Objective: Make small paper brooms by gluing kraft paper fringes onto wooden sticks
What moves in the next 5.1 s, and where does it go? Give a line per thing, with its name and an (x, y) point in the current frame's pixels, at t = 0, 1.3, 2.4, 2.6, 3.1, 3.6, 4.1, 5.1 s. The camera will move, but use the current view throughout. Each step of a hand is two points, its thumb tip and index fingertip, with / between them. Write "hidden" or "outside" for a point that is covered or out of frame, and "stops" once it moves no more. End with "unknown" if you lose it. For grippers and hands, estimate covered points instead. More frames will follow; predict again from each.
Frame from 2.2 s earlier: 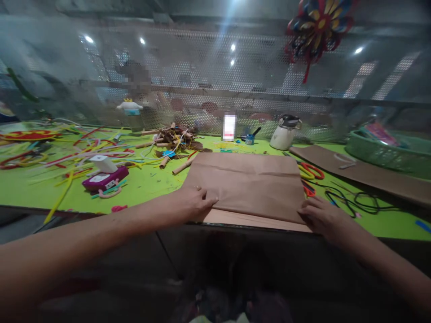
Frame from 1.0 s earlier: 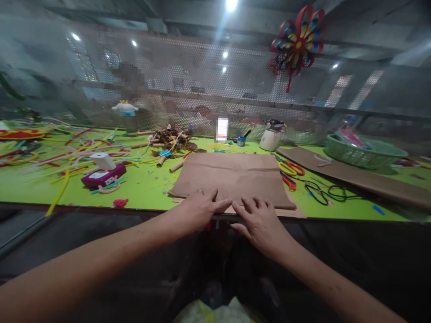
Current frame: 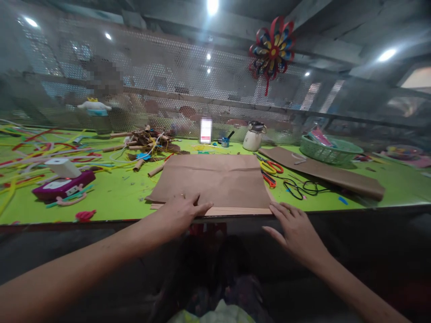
red and black utility knife: (268, 180) (268, 180) (268, 180) (268, 180) (268, 180) (268, 180) (267, 172) (290, 202)
left hand: (187, 211)/(213, 205) (156, 227)/(166, 218) (148, 223)/(153, 207) (146, 220)/(153, 208) (153, 212)/(156, 203) (221, 190)/(223, 192) (226, 192)/(229, 186) (228, 198)/(231, 189)
right hand: (268, 228)/(270, 208) (224, 234)/(220, 214) (256, 223)/(255, 207) (262, 221)/(261, 207) (259, 222)/(262, 206) (270, 200)/(266, 199) (261, 173)/(262, 172) (293, 205)/(282, 200)

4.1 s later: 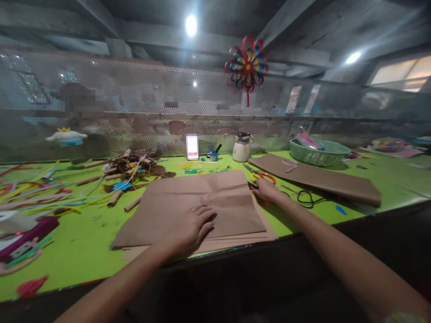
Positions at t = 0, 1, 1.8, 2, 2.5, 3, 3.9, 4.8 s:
large kraft paper sheet: (197, 206) (196, 206) (197, 207) (198, 208) (198, 207) (198, 208) (214, 206) (216, 206)
red and black utility knife: (259, 189) (286, 227) (287, 228) (288, 229) (288, 230) (289, 232) (285, 233) (278, 236)
left hand: (213, 226)/(218, 215) (217, 231)/(221, 216) (218, 230)/(223, 217) (219, 231)/(225, 219) stops
right hand: (253, 190)/(254, 188) (290, 230)/(278, 223) (292, 234)/(280, 227) (292, 236)/(280, 227) (294, 237)/(281, 229) (294, 239)/(281, 231) (290, 240)/(278, 231) (282, 241)/(271, 231)

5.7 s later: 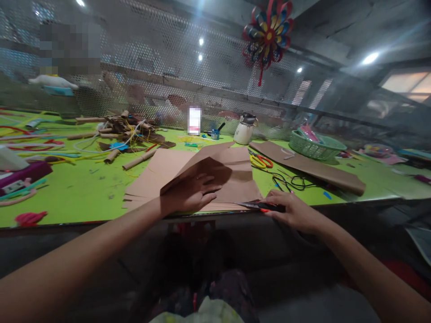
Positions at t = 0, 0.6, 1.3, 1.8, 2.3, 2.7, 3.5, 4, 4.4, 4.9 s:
large kraft paper sheet: (215, 175) (220, 172) (224, 176) (223, 176) (223, 176) (222, 176) (221, 175) (204, 175) (207, 178) (202, 176)
red and black utility knife: (263, 206) (263, 200) (258, 210) (257, 214) (250, 210) (245, 212) (231, 210) (229, 212) (229, 210) (239, 206)
left hand: (217, 196)/(223, 188) (223, 193)/(229, 190) (217, 203)/(219, 205) (210, 197)/(220, 183) (210, 200)/(220, 187) (212, 200)/(221, 188) (210, 199)/(221, 187) (179, 172)/(182, 161) (167, 194)/(170, 186) (170, 193)/(172, 190)
right hand: (266, 213)/(258, 206) (265, 206)/(258, 199) (264, 214)/(255, 204) (265, 221)/(254, 210) (254, 217)/(246, 208) (250, 219)/(241, 209) (231, 216)/(223, 207) (229, 217)/(221, 208) (231, 216)/(223, 208) (240, 215)/(230, 207)

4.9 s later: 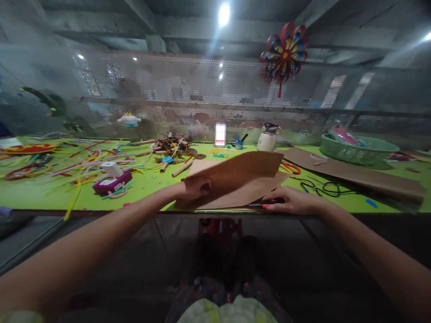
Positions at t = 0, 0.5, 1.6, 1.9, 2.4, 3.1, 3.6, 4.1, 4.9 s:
large kraft paper sheet: (232, 179) hidden (237, 189) (238, 186) (238, 184) (238, 182) (238, 182) (239, 182) (242, 183)
red and black utility knife: (267, 204) (270, 202) (268, 208) (256, 206) (247, 207) (233, 209) (220, 211) (207, 212) (188, 235)
right hand: (268, 210)/(258, 205) (273, 210)/(260, 203) (268, 214)/(260, 206) (256, 212)/(249, 204) (248, 212)/(241, 206) (233, 215)/(227, 210) (222, 215)/(217, 211) (208, 216)/(206, 210) (200, 239)/(198, 237)

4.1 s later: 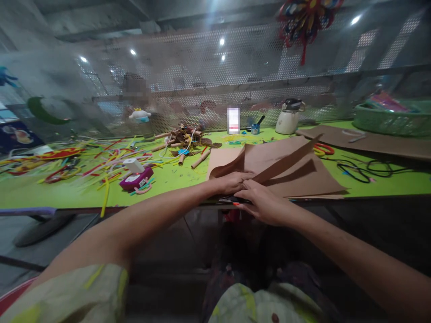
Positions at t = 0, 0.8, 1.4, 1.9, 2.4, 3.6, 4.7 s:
red and black utility knife: (236, 201) (223, 226) (330, 140) (322, 149) stops
left hand: (252, 188)/(260, 184) (256, 187)/(263, 182) (256, 188)/(259, 178) (253, 176)/(255, 170) (248, 167)/(248, 166) (248, 151)/(247, 157) (239, 139)/(253, 144)
right hand: (237, 205)/(233, 199) (235, 230)/(232, 228) (323, 142)/(324, 144) (301, 166)/(300, 165) (313, 180)/(325, 180) unknown

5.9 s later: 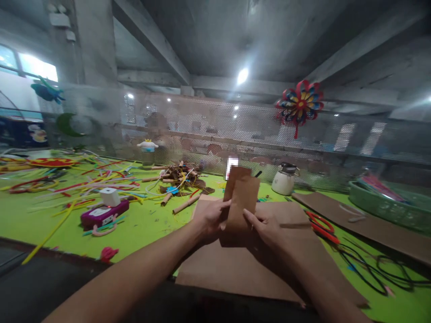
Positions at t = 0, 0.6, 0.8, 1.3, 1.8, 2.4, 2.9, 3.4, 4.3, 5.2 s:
narrow kraft paper strip: (240, 208) (245, 212) (245, 212) (247, 219) (248, 220) (250, 221) (253, 228) (249, 236) (243, 244) (242, 249)
left hand: (236, 203)/(242, 204) (238, 204)/(251, 216) (246, 213)/(252, 217) (250, 223)/(260, 226) (250, 223)/(257, 223) (253, 227)/(260, 226) (253, 233)/(258, 231) (244, 244)/(246, 231) (250, 283)/(252, 276) outside/(249, 282)
right hand: (245, 214)/(250, 231) (247, 211)/(247, 210) (246, 212)/(250, 209) (261, 202)/(255, 200) (261, 200)/(258, 202) (263, 200)/(260, 199) (264, 201)/(264, 204) (259, 213)/(259, 213) (249, 221)/(251, 218) unknown

